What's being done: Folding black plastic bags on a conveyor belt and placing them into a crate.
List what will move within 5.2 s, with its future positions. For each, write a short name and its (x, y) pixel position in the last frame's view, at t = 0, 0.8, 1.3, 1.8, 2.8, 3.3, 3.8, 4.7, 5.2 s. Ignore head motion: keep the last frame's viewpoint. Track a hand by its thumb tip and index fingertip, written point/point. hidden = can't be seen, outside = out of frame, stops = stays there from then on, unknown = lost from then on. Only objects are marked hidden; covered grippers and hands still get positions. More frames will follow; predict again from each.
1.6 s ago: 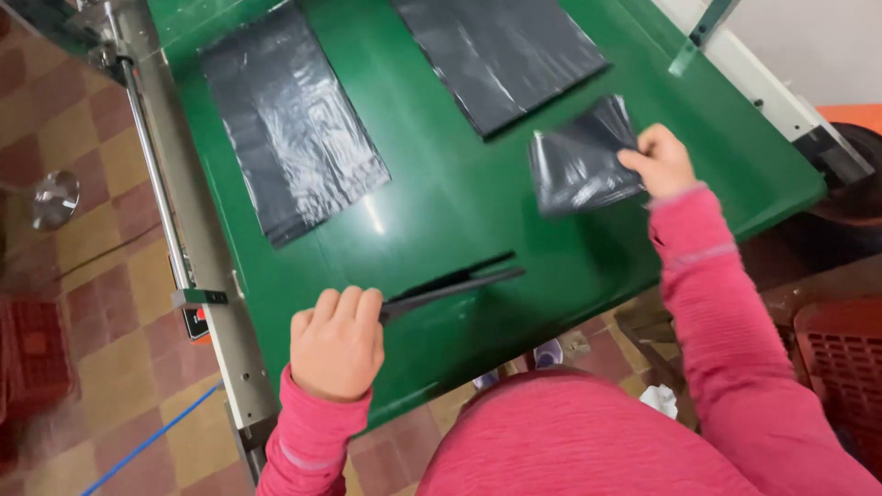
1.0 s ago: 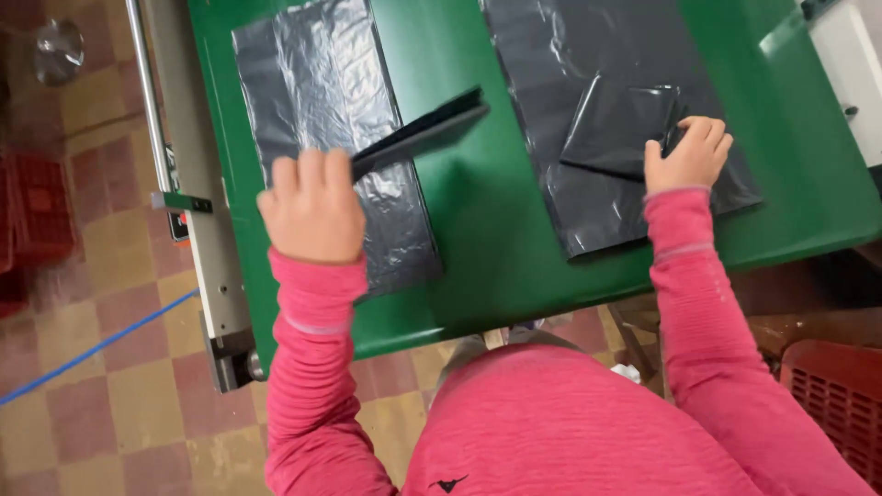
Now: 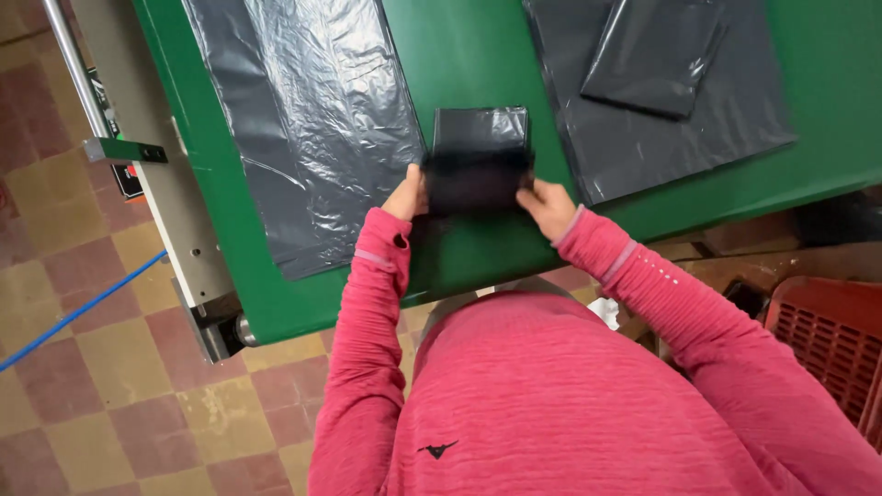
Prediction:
folded black plastic bag: (478, 163) (632, 72) (626, 42) (628, 156) stops
black plastic bag: (314, 124) (314, 124) (314, 124) (314, 124) (351, 177) (384, 204) (389, 201) (395, 235) (441, 207)
left hand: (425, 173)/(448, 183) (563, 97)/(548, 90) (580, 38)/(562, 38) (314, 211)/(297, 212) (226, 178)/(183, 162) (319, 284)/(322, 260) (336, 291)/(339, 280) (347, 324)/(352, 312) (358, 155)/(345, 148)
right hand: (520, 197)/(505, 185) (635, 95)/(667, 67) (653, 52)/(691, 19) (580, 217)/(596, 195) (471, 229)/(501, 218) (506, 215)/(520, 193) (494, 205)/(510, 183) (553, 282)/(527, 272) (496, 146)/(514, 129)

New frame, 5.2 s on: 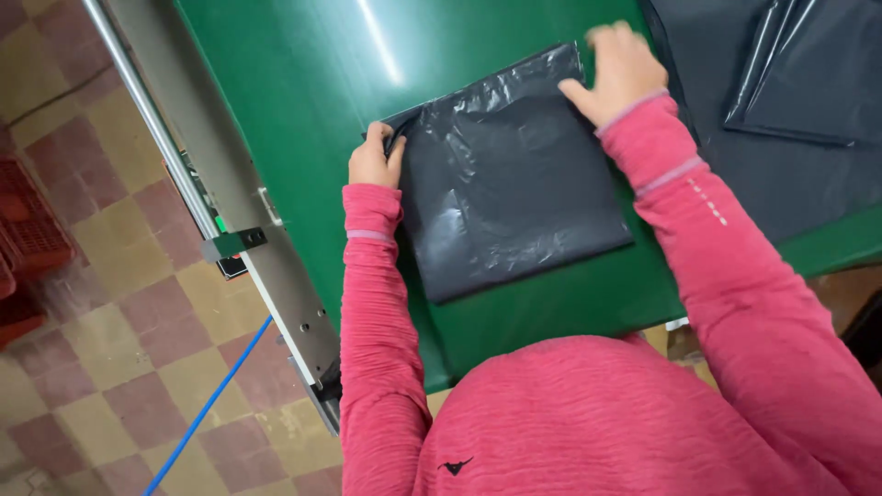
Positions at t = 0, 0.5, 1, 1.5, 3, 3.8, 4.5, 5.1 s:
black plastic bag: (507, 176) (520, 177) (530, 184) (603, 196) outside outside outside outside
left hand: (402, 139)/(388, 134) (400, 169)/(452, 150) (442, 241)/(405, 214) (536, 215)/(528, 222) outside outside outside (874, 382)/(872, 358)
right hand: (561, 89)/(580, 62) (566, 118)/(565, 100) (588, 193)/(581, 183) (545, 262)/(538, 246) outside outside outside outside

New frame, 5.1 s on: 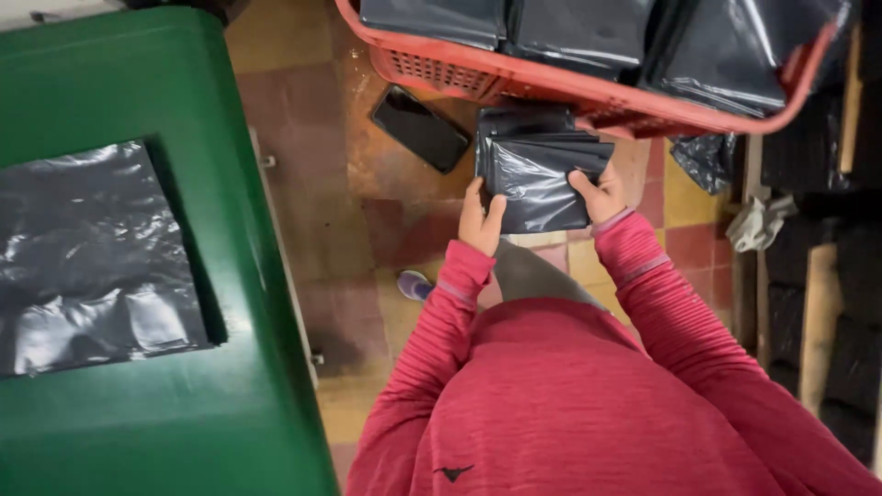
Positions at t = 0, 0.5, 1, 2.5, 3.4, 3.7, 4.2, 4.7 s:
black plastic bag: (544, 183) (557, 179) (562, 181) hidden hidden hidden hidden hidden
stack of folded black plastic bags: (524, 121) (524, 121) (524, 121) (524, 121) (524, 121) (576, 161) (600, 180) (547, 183)
left hand: (498, 198)/(482, 176) (520, 177)/(493, 162) (535, 180)/(511, 167) outside (559, 167)/(548, 163) (535, 144)/(514, 141) (548, 133)/(525, 131) (641, 158)/(646, 133)
right hand: (571, 173)/(575, 154) (584, 183)/(596, 161) (586, 191)/(593, 170) (586, 136)/(585, 143) (617, 179)/(612, 146) (601, 170)/(598, 150) (617, 179)/(620, 150) (655, 177)/(656, 149)

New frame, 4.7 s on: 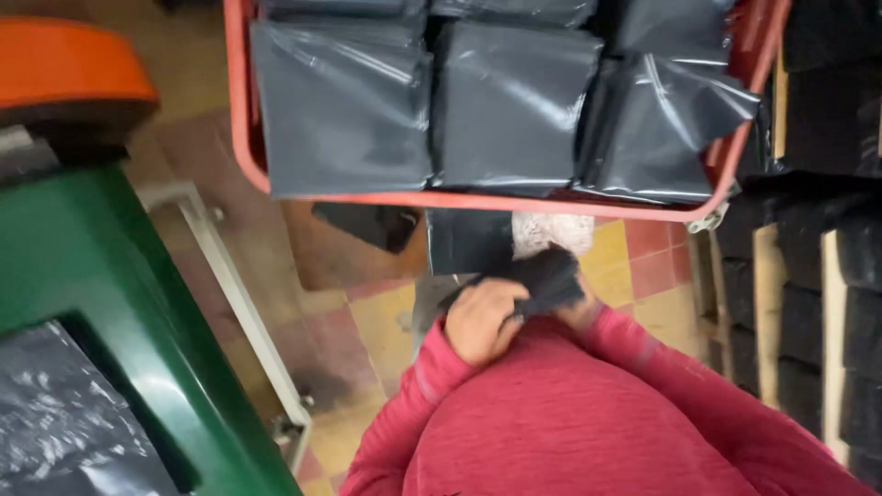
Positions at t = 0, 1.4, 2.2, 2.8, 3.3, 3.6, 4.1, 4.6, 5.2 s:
stack of folded black plastic bags: (469, 241) (469, 241) (516, 203) (501, 222) (541, 244) (864, 21) outside outside (753, 24)
left hand: (518, 316)/(518, 299) (440, 205)/(433, 187) (479, 223)/(450, 220) (481, 244)/(457, 236) (528, 296)/(537, 261) outside outside outside (281, 247)/(240, 241)
right hand: (548, 282)/(549, 248) outside (526, 206)/(532, 185) (522, 222)/(524, 203) (530, 233)/(516, 200) outside outside (780, 5)/outside (458, 205)/(410, 183)

